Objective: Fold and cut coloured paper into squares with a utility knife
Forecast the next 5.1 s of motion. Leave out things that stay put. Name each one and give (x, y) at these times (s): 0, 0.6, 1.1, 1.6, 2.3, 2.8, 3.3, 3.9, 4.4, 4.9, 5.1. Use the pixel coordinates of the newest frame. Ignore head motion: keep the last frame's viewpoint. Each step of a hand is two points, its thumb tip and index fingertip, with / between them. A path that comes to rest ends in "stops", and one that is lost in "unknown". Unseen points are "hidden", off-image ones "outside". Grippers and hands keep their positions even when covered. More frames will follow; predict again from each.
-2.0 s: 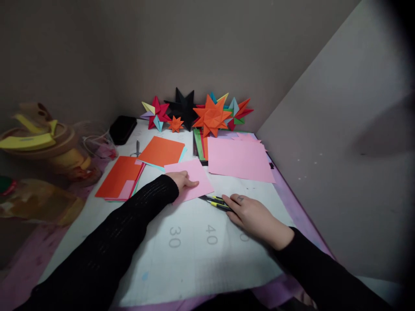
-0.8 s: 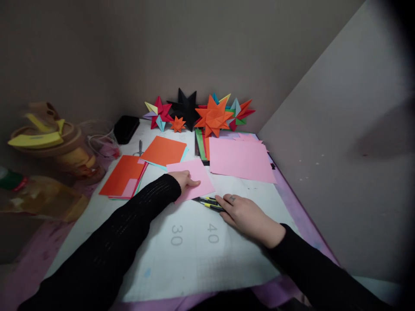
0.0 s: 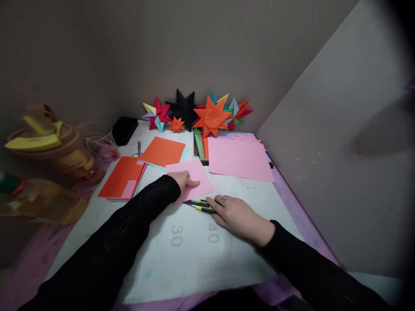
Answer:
yellow and black utility knife: (206, 207) (241, 184) (259, 183) stops
pink paper square: (192, 180) (192, 180) (186, 170) (190, 181) (191, 181) (193, 156) (160, 150) stops
pink paper strip: hidden hidden (197, 187) (167, 183) (117, 177) stops
left hand: (200, 184)/(193, 184) (191, 184)/(196, 177) (187, 202)/(184, 185) unknown
right hand: (215, 213)/(207, 199) (246, 193)/(242, 179) (230, 178)/(228, 166) (217, 181)/(212, 175) (212, 180)/(206, 179) (209, 166)/(214, 171) (190, 169)/(189, 166) (213, 184)/(215, 171) (220, 174)/(218, 175) (229, 167)/(231, 172) (225, 172)/(226, 175)

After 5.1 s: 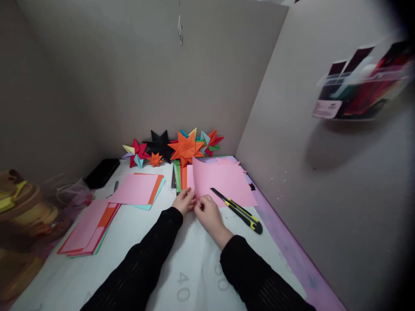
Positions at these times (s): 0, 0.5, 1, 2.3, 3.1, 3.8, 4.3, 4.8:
large pink paper sheet: (222, 183) (216, 176) (163, 211) (131, 275) (139, 289) (143, 284) (148, 251) (136, 287)
left hand: (193, 189)/(192, 188) (191, 175)/(194, 166) (126, 219)/(124, 213) (122, 221)/(118, 205) (126, 230)/(120, 201) (136, 250)/(140, 211) (109, 211)/(111, 203) (101, 208)/(136, 213)
right hand: (199, 205)/(200, 208) (210, 199)/(210, 203) (204, 202)/(205, 192) (173, 285)/(163, 297) (183, 288)/(164, 302) (182, 287)/(163, 301) (175, 254)/(162, 246) (171, 297)/(148, 308)

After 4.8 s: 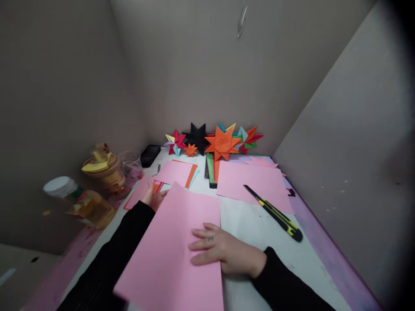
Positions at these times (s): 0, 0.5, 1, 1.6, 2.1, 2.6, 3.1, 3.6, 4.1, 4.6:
large pink paper sheet: (180, 246) (181, 212) (201, 199) (200, 200) (204, 210) (205, 214) (204, 215) (202, 213) stops
left hand: (154, 180)/(178, 191) (170, 194)/(168, 193) (163, 188)/(172, 180) (174, 191)/(173, 192) (179, 196)/(174, 198) (177, 195)/(175, 190) (176, 196)/(175, 186) (176, 191)/(173, 186) (177, 192)/(174, 187) (177, 192)/(173, 182)
right hand: (210, 262)/(193, 263) (215, 223)/(208, 224) (225, 202)/(222, 204) (225, 204)/(223, 203) (230, 200)/(238, 211) (230, 201)/(240, 213) (230, 201)/(240, 213) (234, 198)/(235, 205) (235, 197)/(239, 200) (234, 197)/(236, 199)

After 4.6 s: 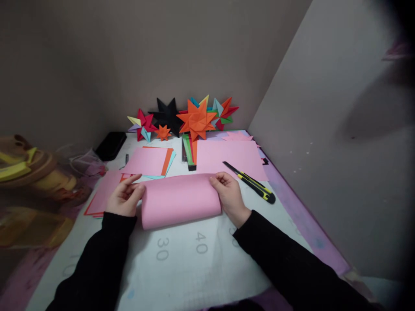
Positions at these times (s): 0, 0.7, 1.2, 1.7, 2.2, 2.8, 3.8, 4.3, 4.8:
large pink paper sheet: (180, 201) (189, 187) (181, 183) (184, 198) (182, 201) (181, 203) (186, 208) (181, 214) (182, 225)
left hand: (147, 186)/(142, 176) (161, 202)/(160, 195) (155, 190)/(145, 188) (147, 192)/(144, 188) (145, 189)/(144, 192) (143, 192)/(137, 199) (147, 193)/(148, 189) (146, 194)/(146, 190) (150, 204)/(151, 204)
right hand: (212, 179)/(214, 180) (221, 174)/(223, 178) (216, 177)/(219, 183) (219, 177)/(222, 180) (216, 181)/(220, 184) (216, 182)/(220, 184) (214, 180)/(219, 181) (211, 185)/(210, 181) (205, 193)/(203, 192)

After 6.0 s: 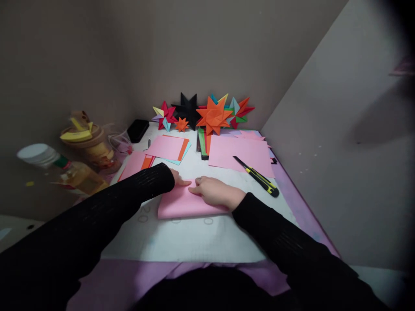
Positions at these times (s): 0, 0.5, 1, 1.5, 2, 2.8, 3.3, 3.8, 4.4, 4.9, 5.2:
large pink paper sheet: (192, 200) (195, 199) (194, 201) (198, 199) (196, 201) (187, 188) (186, 188) (194, 188) (204, 156) (197, 163) (197, 161)
right hand: (201, 193)/(195, 195) (203, 228)/(189, 221) (163, 236)/(155, 220) (177, 248)/(177, 222) (224, 239)/(223, 217) (189, 233)/(191, 205) (215, 183)/(214, 177) (224, 195)/(225, 198) (232, 151)/(228, 149) (220, 161)/(221, 157) (222, 160)/(219, 157)

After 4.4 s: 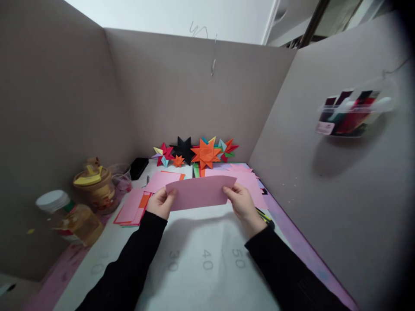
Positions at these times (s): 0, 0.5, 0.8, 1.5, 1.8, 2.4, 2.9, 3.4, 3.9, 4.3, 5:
yellow and black utility knife: (261, 215) (261, 215) (261, 215) (261, 215) (261, 215) (261, 215) (261, 215) (261, 215) (261, 215) (249, 206) (240, 215)
large pink paper sheet: (200, 193) (194, 198) (194, 197) (189, 199) (188, 215) (190, 214) (189, 214) (188, 217) (188, 217) (188, 212) (181, 213)
left hand: (177, 190)/(177, 188) (173, 197)/(172, 194) (171, 196)/(174, 195) (167, 192)/(169, 193) (164, 199)/(162, 193) (187, 231)/(190, 211) (185, 236)/(192, 218) (157, 255)/(175, 244) (155, 255)/(163, 236) (203, 234)/(204, 212) (198, 227)/(201, 211)
right hand: (224, 188)/(221, 186) (215, 196)/(215, 191) (217, 195)/(214, 192) (215, 196)/(214, 198) (209, 203)/(211, 193) (190, 257)/(187, 233) (210, 243)/(210, 225) (215, 239)/(214, 225) (229, 234)/(230, 215) (241, 204)/(238, 197) (235, 214)/(226, 210)

